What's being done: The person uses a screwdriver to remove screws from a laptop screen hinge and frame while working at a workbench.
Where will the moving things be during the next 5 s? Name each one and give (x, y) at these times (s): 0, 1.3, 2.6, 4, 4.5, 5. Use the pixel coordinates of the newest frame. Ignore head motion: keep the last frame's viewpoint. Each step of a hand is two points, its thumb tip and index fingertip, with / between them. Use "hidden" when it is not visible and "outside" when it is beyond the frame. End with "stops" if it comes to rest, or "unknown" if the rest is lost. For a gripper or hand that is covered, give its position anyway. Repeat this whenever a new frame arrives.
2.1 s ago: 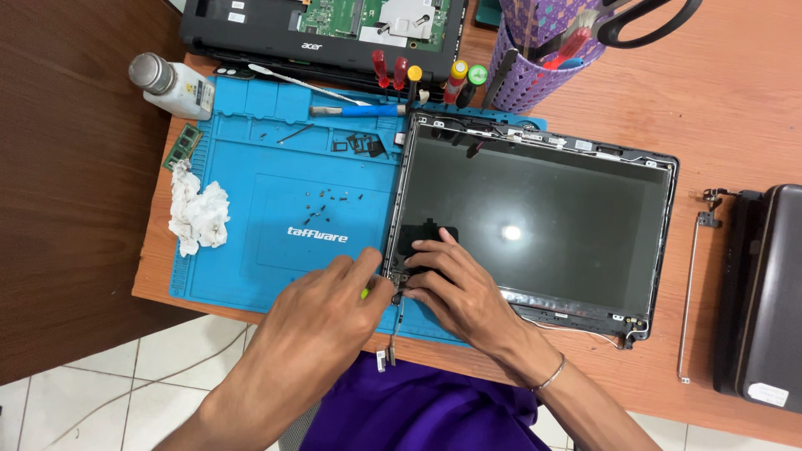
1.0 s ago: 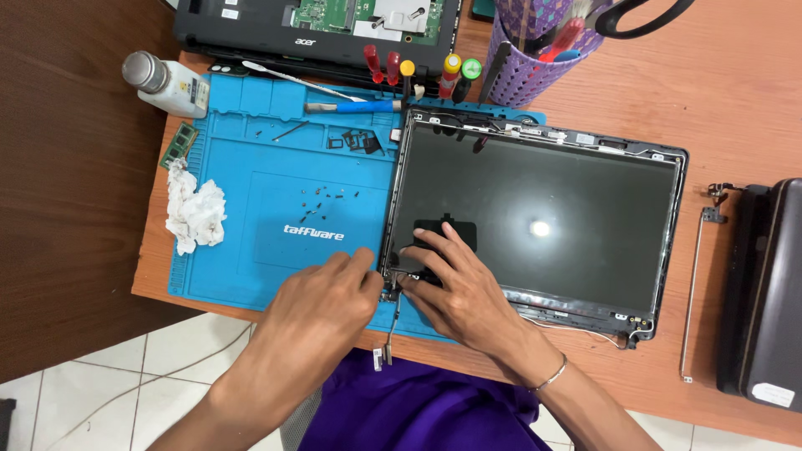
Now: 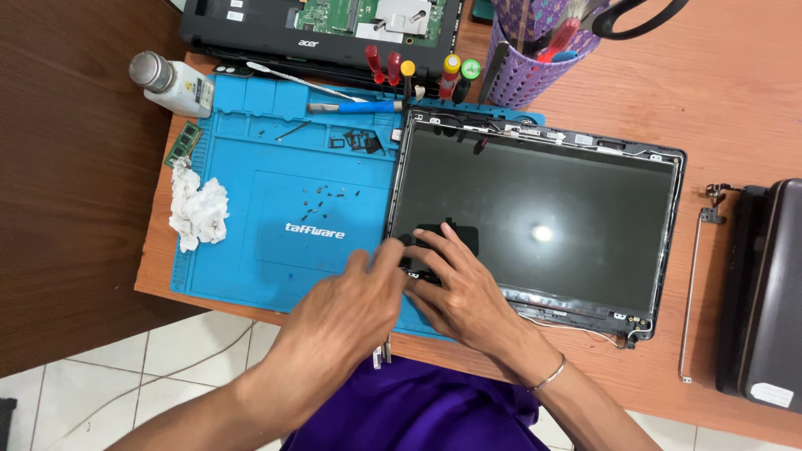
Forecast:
green-handled screwdriver: hidden hidden hidden (346, 277) (322, 279) (276, 262)
left hand: (351, 304)/(359, 292) (348, 305)/(346, 293) (381, 309)/(379, 297) (327, 299)/(352, 276) (328, 294)/(315, 281) (269, 278)/(265, 262)
right hand: (416, 300)/(411, 285) (412, 300)/(411, 285) (419, 305)/(414, 292) (410, 295)/(403, 282) (388, 297)/(386, 272) (349, 261)/(346, 250)

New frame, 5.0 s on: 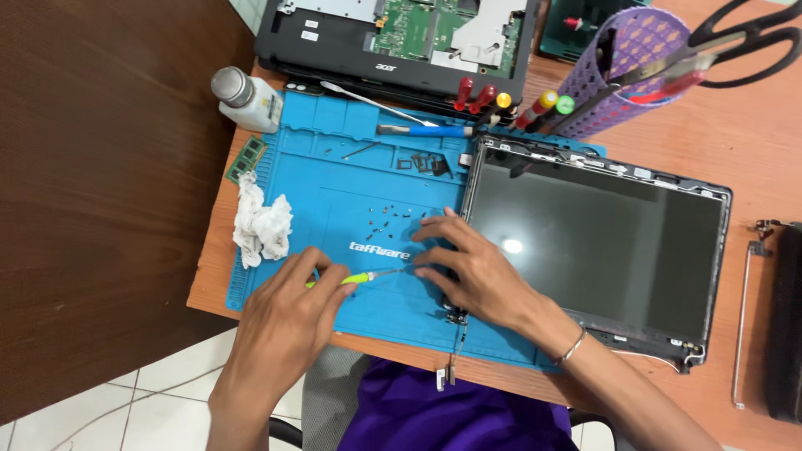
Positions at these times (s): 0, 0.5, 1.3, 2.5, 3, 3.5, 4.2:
green-handled screwdriver: (357, 278) (340, 261) (326, 256) (354, 242) (348, 240) (332, 244) (347, 253)
left hand: (351, 293)/(345, 277) (334, 273)/(326, 267) (316, 264)/(307, 261) (342, 251)/(335, 246) (336, 247)/(327, 243) (319, 252)/(311, 250) (334, 262)/(326, 258)
right hand: (420, 279)/(417, 267) (400, 262)/(398, 249) (400, 254)/(391, 229) (411, 246)/(411, 236) (403, 242)/(395, 215) (388, 234)/(377, 222) (408, 236)/(412, 229)

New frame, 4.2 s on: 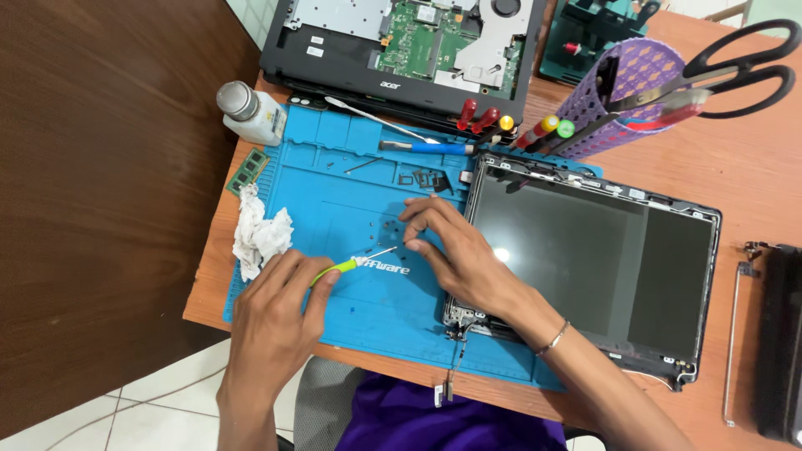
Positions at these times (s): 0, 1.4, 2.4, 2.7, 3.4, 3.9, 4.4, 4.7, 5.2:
green-handled screwdriver: (347, 266) (427, 311) (460, 305) hidden hidden hidden hidden hidden hidden
left hand: (334, 276)/(326, 271) (429, 329)/(406, 323) (428, 341)/(444, 321) (441, 335)/(427, 327) (434, 340)/(440, 330) (411, 344)/(424, 333) (433, 349)/(448, 327) (430, 348)/(440, 329) (441, 349)/(451, 328)
right hand: (408, 249)/(411, 242) (469, 303)/(466, 293) (479, 337)/(463, 313) (479, 337)/(463, 313) (478, 337)/(463, 315) (479, 338)/(467, 319) stops

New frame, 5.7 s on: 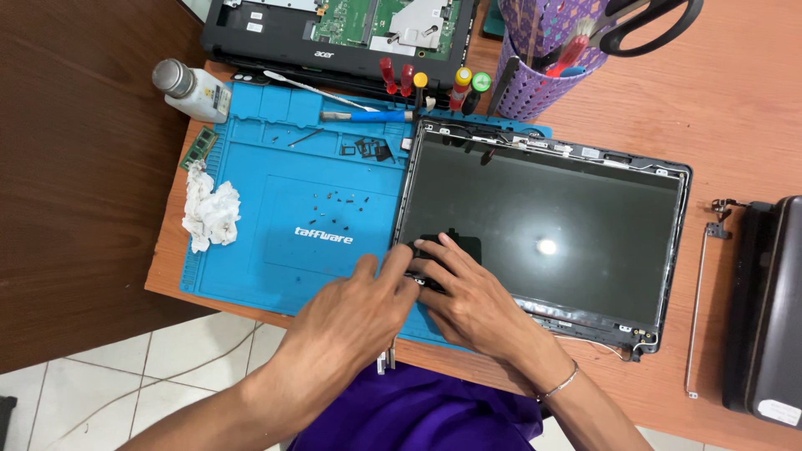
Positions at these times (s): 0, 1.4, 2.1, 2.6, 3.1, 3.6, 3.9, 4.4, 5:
left hand: (373, 307)/(377, 294) (371, 305)/(366, 296) (371, 306)/(375, 287) (378, 297)/(376, 278) (376, 303)/(374, 285) (381, 298)/(379, 282) (387, 296)/(361, 287) (377, 301)/(375, 283) (386, 301)/(388, 282)

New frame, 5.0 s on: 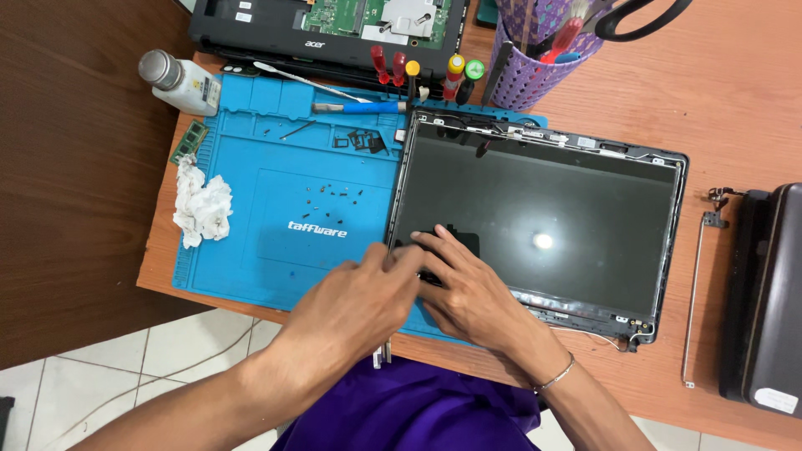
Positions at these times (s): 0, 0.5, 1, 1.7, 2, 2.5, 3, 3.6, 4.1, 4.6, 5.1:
left hand: (380, 296)/(382, 276) (368, 292)/(358, 286) (363, 292)/(354, 288) (376, 294)/(378, 276) (372, 297)/(370, 277) (353, 292)/(356, 276) (350, 290)/(355, 277) (354, 288)/(354, 276) (364, 296)/(372, 277) (366, 291)/(369, 274) (386, 286)/(360, 286)
right hand: (426, 300)/(413, 285) (429, 300)/(412, 285) (429, 301)/(405, 285) (424, 299)/(416, 285) (425, 300)/(411, 282) (426, 299)/(406, 291) (428, 297)/(407, 280) (428, 296)/(398, 277) (425, 299)/(408, 288) (427, 301)/(410, 289) (435, 303)/(399, 289)

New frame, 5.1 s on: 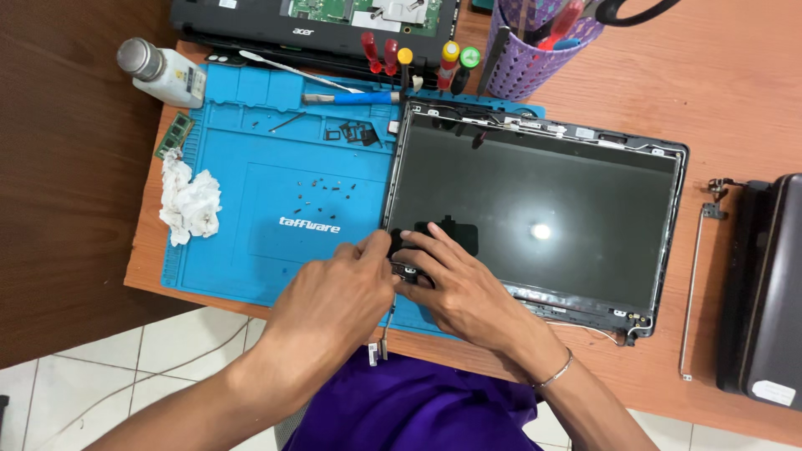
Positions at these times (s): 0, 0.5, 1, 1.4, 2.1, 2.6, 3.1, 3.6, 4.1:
left hand: (382, 283)/(355, 283) (358, 301)/(370, 280) (366, 293)/(372, 274) (363, 288)/(355, 283) (355, 289)/(354, 279) (349, 289)/(352, 282) (363, 296)/(366, 281) (362, 293)/(359, 289) (368, 292)/(367, 288)
right hand: (432, 299)/(395, 285) (430, 298)/(399, 284) (426, 300)/(402, 289) (425, 300)/(399, 287) (423, 301)/(394, 286) (424, 302)/(394, 286) (424, 301)/(413, 294) stops

